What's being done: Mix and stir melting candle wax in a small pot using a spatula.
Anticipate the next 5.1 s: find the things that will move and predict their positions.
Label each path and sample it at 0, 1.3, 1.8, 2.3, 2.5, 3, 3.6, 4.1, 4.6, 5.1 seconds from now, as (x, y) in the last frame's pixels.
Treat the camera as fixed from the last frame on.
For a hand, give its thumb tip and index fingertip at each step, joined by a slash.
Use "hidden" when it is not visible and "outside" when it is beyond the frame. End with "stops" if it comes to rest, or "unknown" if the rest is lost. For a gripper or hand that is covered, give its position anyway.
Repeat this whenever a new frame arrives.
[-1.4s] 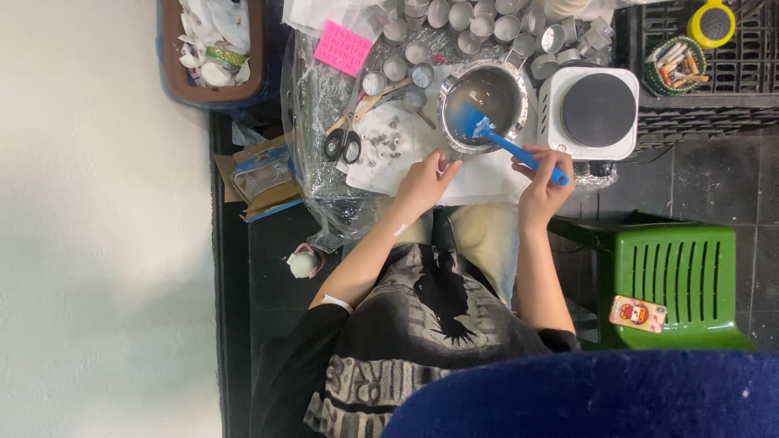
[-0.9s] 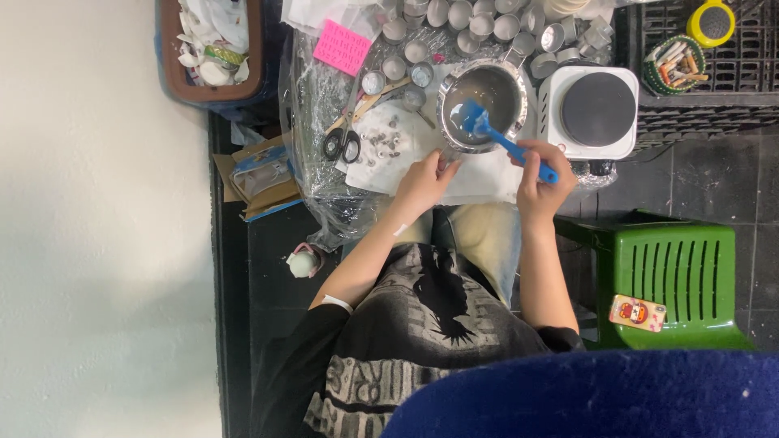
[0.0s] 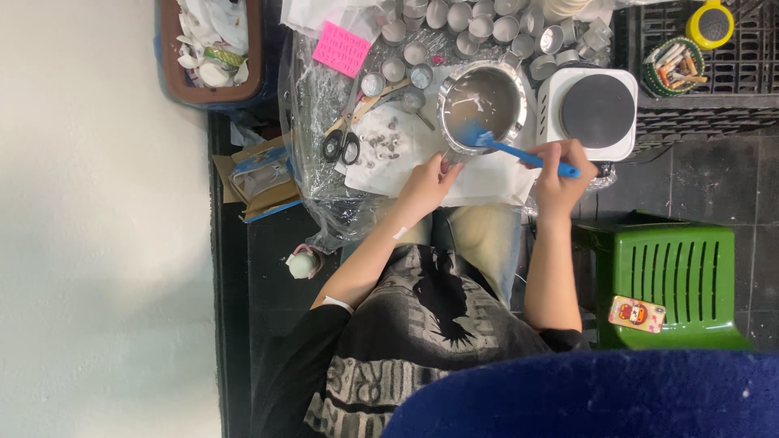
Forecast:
blue silicone spatula: (516, 152) (536, 108) (507, 80) (476, 95) (467, 114) (544, 130) (525, 133) (493, 127) (508, 121) (498, 124)
small steel melting pot: (481, 107) (477, 114) (478, 115) (476, 116) (476, 117) (481, 123) (475, 104) (471, 92) stops
left hand: (460, 168)/(444, 172) (452, 172)/(433, 171) (451, 172)/(433, 167) (449, 172)/(432, 167) (448, 171)/(430, 168) (452, 179)/(433, 176) (452, 165)/(434, 162) (452, 155)/(433, 153) stops
right hand: (548, 141)/(542, 154) (539, 106)/(559, 101) (512, 73)/(520, 64) (475, 97)/(472, 90) (474, 122)/(472, 115) (549, 125)/(554, 118) (536, 119)/(543, 131) (507, 121)/(514, 137) (524, 118)/(533, 125) (518, 114)/(524, 125)

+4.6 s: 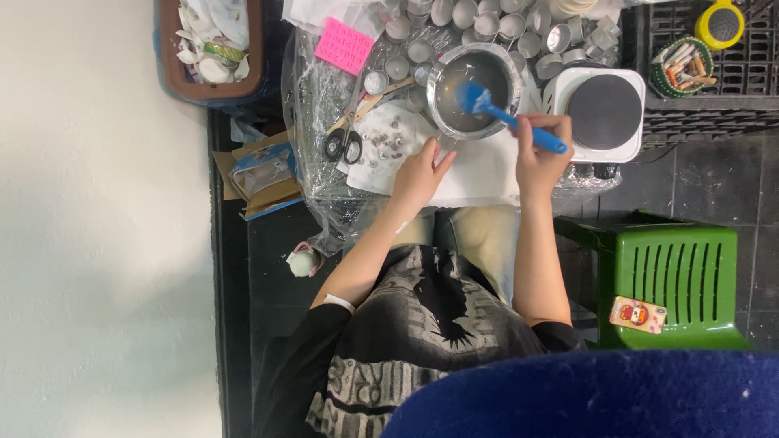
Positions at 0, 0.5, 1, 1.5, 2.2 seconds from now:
right hand: (527, 117)/(536, 125) (521, 113)/(527, 125) (521, 119)/(526, 126) (522, 108)/(525, 117) (537, 98)/(540, 110)

